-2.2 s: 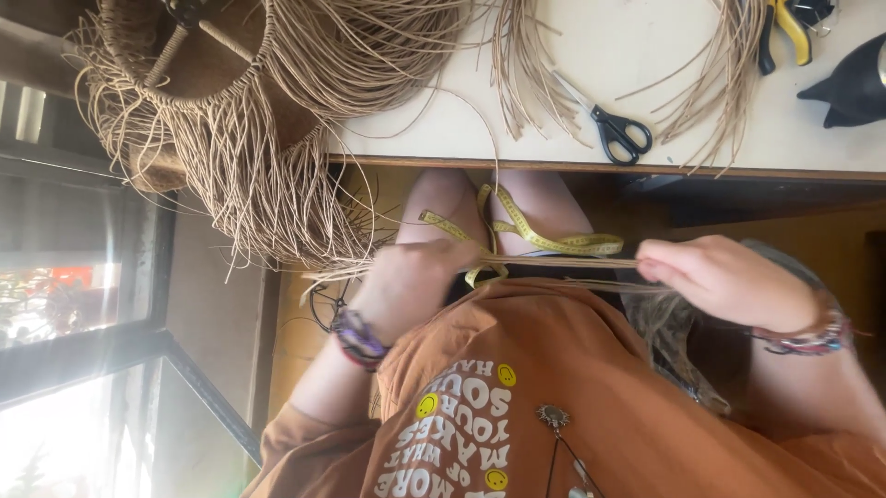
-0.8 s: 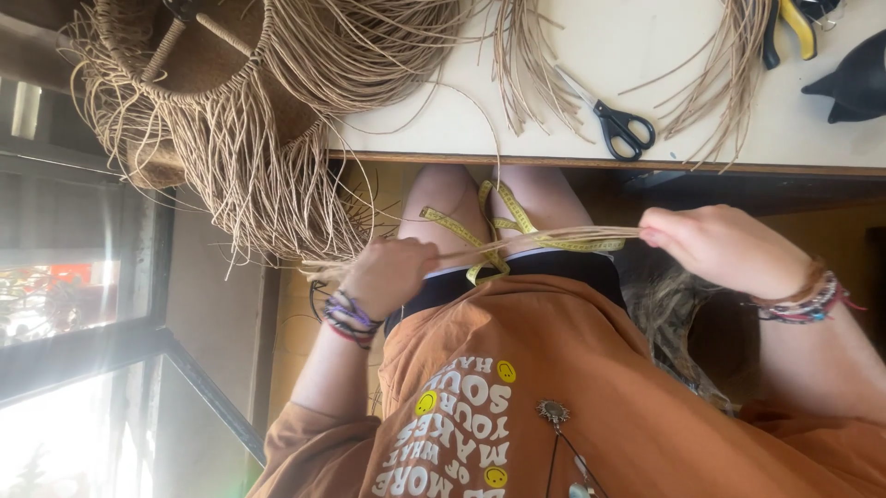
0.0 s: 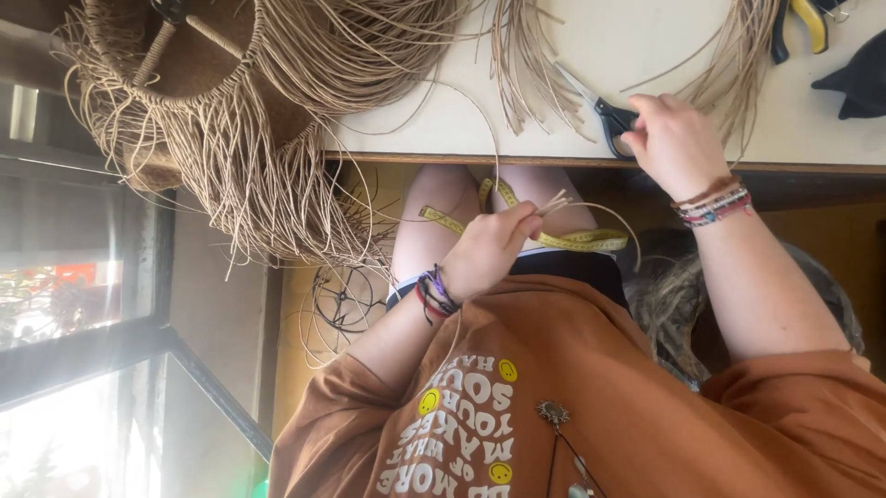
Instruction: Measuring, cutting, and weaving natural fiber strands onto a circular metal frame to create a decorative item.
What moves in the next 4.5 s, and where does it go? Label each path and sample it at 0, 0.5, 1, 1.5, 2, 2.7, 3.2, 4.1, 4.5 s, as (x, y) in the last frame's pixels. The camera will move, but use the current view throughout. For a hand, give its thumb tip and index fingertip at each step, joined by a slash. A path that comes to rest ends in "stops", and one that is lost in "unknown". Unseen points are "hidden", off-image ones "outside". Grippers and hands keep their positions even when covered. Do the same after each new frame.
black-handled scissors: (608, 113) (647, 149) (587, 251) (580, 268) (585, 247) (638, 116) stops
small bundle of tan fiber strands: (533, 212) (495, 196) (538, 228) (542, 266) (541, 243) (549, 236) (580, 221) outside outside
left hand: (534, 219)/(531, 237) (492, 203)/(499, 217) (533, 234)/(528, 231) (540, 270)/(535, 300) (530, 249)/(534, 275) (544, 240)/(548, 272) (567, 223)/(595, 217) (486, 168)/(510, 179) outside
right hand: (624, 131)/(628, 102) (636, 192)/(637, 164) (588, 293)/(567, 263) (583, 303)/(571, 288) (585, 283)/(576, 268) (591, 221)/(564, 197) (554, 258)/(560, 267) (759, 140)/(781, 102) (719, 80)/(741, 12)

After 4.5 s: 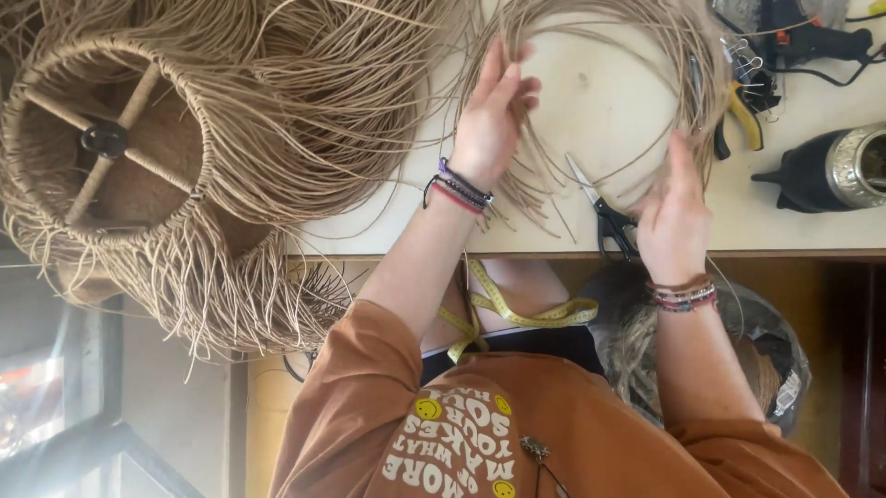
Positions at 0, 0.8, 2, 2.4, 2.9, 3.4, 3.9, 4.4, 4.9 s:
yellow measuring tape: (509, 314) (479, 321) (497, 349) (512, 366) (495, 361) (491, 363) (489, 347) (457, 349) (517, 342)
long tan fiber cord: hidden (599, 299) (513, 358) (538, 348) (500, 370) (496, 371) (489, 345) (457, 347) (512, 372)
left hand: (515, 71)/(507, 44) (425, 304)/(448, 303) (497, 385)/(495, 369) (486, 361)/(490, 345) (491, 374)/(493, 352) (482, 365)/(481, 364) (441, 328)/(443, 327) (344, 329)/(347, 321) (509, 381)/(503, 376)
right hand: (667, 187)/(681, 134) (606, 266)/(597, 249) (532, 346)/(522, 355) (548, 364)/(536, 375) (516, 376)/(510, 396) (506, 374)/(497, 388) (542, 361)/(524, 364) (573, 356)/(570, 365) (518, 377)/(521, 385)

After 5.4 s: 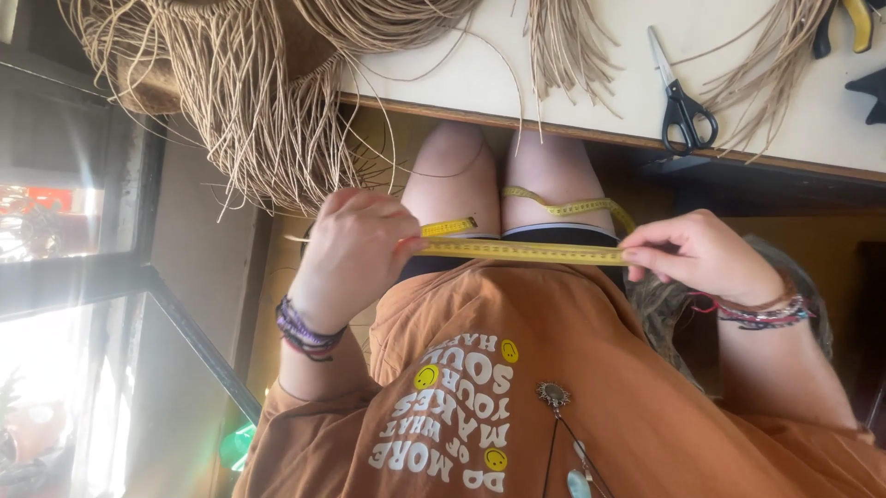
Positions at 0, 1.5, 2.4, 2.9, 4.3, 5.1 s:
black-handled scissors: (677, 98) (677, 98) (677, 98) (677, 98) (677, 98) (696, 114)
yellow measuring tape: (519, 250) (525, 237) (581, 247) (572, 247) (557, 257) (454, 179)
long tan fiber cord: (519, 249) (529, 240) (586, 239) (584, 238) (564, 251) (610, 239)
left hand: (424, 237)/(410, 245) (421, 225)/(424, 214) (538, 235)/(532, 240) (524, 236)/(522, 239) (557, 266)/(551, 253) (567, 237)/(570, 258)
right hand: (628, 258)/(619, 264) (646, 254)/(632, 253) (659, 242)/(645, 237) (644, 242)/(627, 218) (573, 256)/(570, 252) (692, 154)/(715, 113)

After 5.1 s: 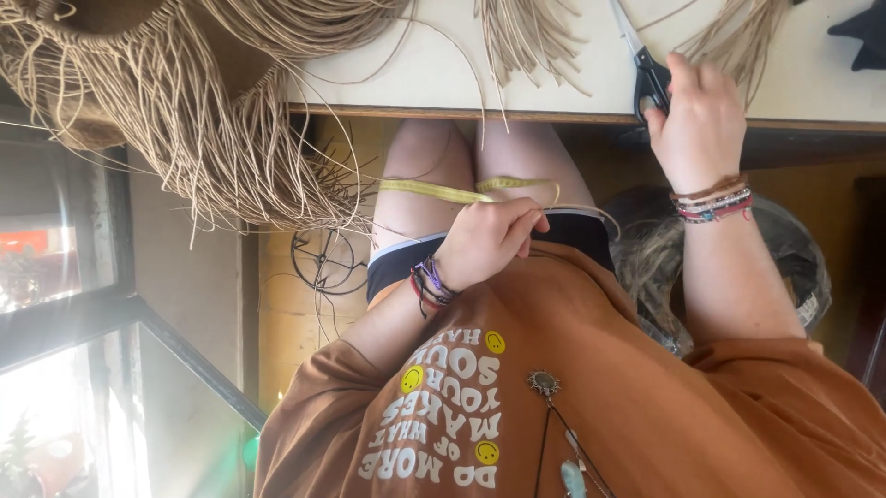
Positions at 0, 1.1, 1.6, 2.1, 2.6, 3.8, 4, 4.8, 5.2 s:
black-handled scissors: (647, 66) (542, 226) (543, 229) (620, 58) (612, 61) stops
long tan fiber cord: (574, 209) (550, 194) (520, 209) (547, 227) (522, 202) (618, 202) (548, 158) (530, 196) (476, 183)
left hand: (531, 212)/(537, 234) (513, 208)/(521, 240) (510, 217)/(508, 251) (515, 230)/(511, 264) (502, 217)/(505, 252) (635, 208)/(642, 219) (557, 161)/(576, 169) (525, 162)/(537, 171) (323, 132)/(352, 133)
right hand: (652, 107)/(670, 62) (535, 281)/(531, 230) (539, 263)/(540, 253) (621, 83)/(640, 58) (559, 191)/(547, 218) (576, 186)/(566, 184) (578, 193)/(547, 214) (535, 200)/(533, 241) (592, 204)/(579, 216)

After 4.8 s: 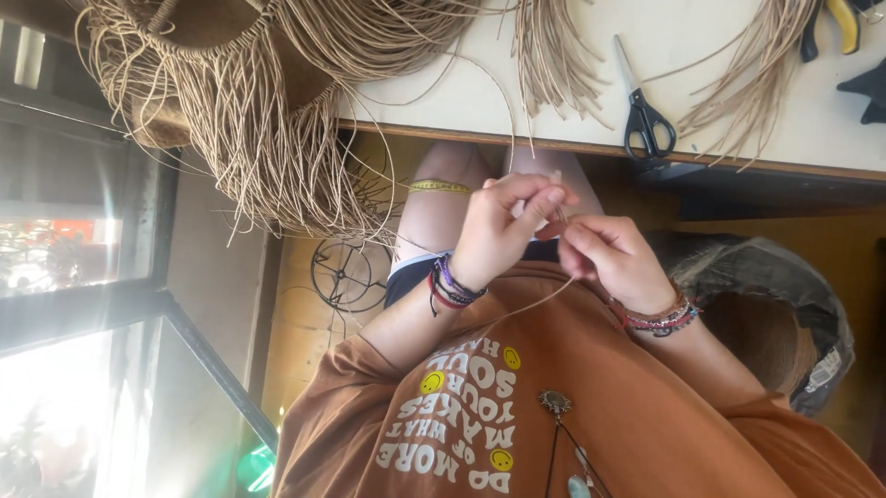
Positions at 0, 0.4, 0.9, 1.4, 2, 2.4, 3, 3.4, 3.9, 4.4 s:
black-handled scissors: (640, 108) (640, 108) (640, 108) (640, 108) (640, 108) (640, 108) (640, 108) (642, 107) (643, 130) (611, 259)
long tan fiber cord: (561, 221) (510, 207) (574, 243) (542, 260) (524, 241) (581, 255) (577, 242) (572, 204) (550, 180) (562, 206)
left hand: (560, 189)/(570, 198) (376, 149)/(402, 152) (568, 253)/(551, 257) (489, 256)/(480, 240) (446, 240)/(430, 248) (584, 273)/(579, 242) (568, 253)/(553, 253) (538, 219)/(533, 233) (502, 204)/(507, 218) (527, 220)/(529, 236)
right hand: (565, 226)/(560, 264) (617, 235)/(604, 246) (578, 252)/(570, 259) (618, 257)/(616, 264) (625, 250)/(618, 254) (581, 260)/(577, 264) (595, 244)/(587, 245) (642, 137)/(650, 114) (639, 164)/(661, 136) (614, 304)/(586, 268)

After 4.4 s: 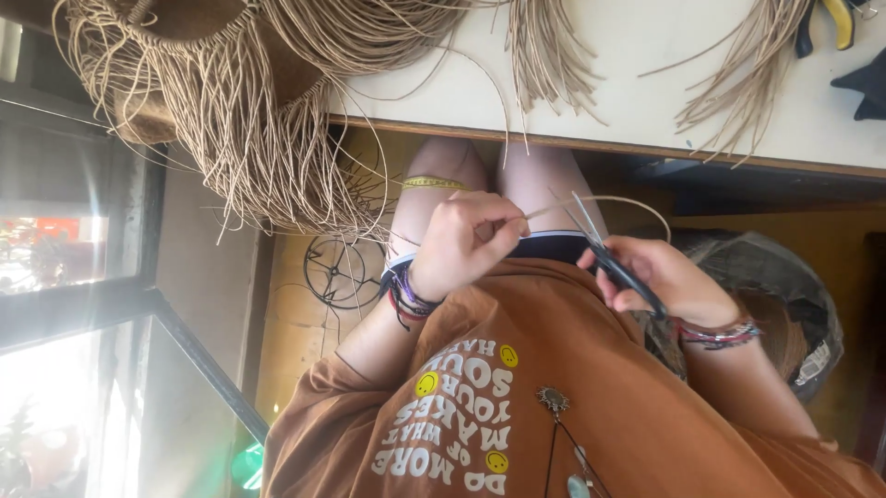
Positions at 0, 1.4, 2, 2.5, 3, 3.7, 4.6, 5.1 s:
black-handled scissors: (606, 260) (624, 112) stops
long tan fiber cord: (556, 206) (551, 262) (539, 190) (539, 201) (532, 190) (557, 231) (554, 237) (540, 228)
left hand: (522, 220)/(523, 237) (536, 263)/(535, 283) (540, 182)/(563, 179) (531, 177)/(551, 177) (527, 173)/(543, 174) (562, 234)/(558, 187) (575, 275)/(561, 184) (395, 239)/(417, 239)
right hand: (610, 305)/(581, 268) (638, 122)/(639, 110) (547, 214)/(529, 213) (547, 218)/(531, 229) (559, 192)/(549, 166) (569, 217)/(555, 218) (576, 249)/(586, 251) (669, 235)/(666, 243)

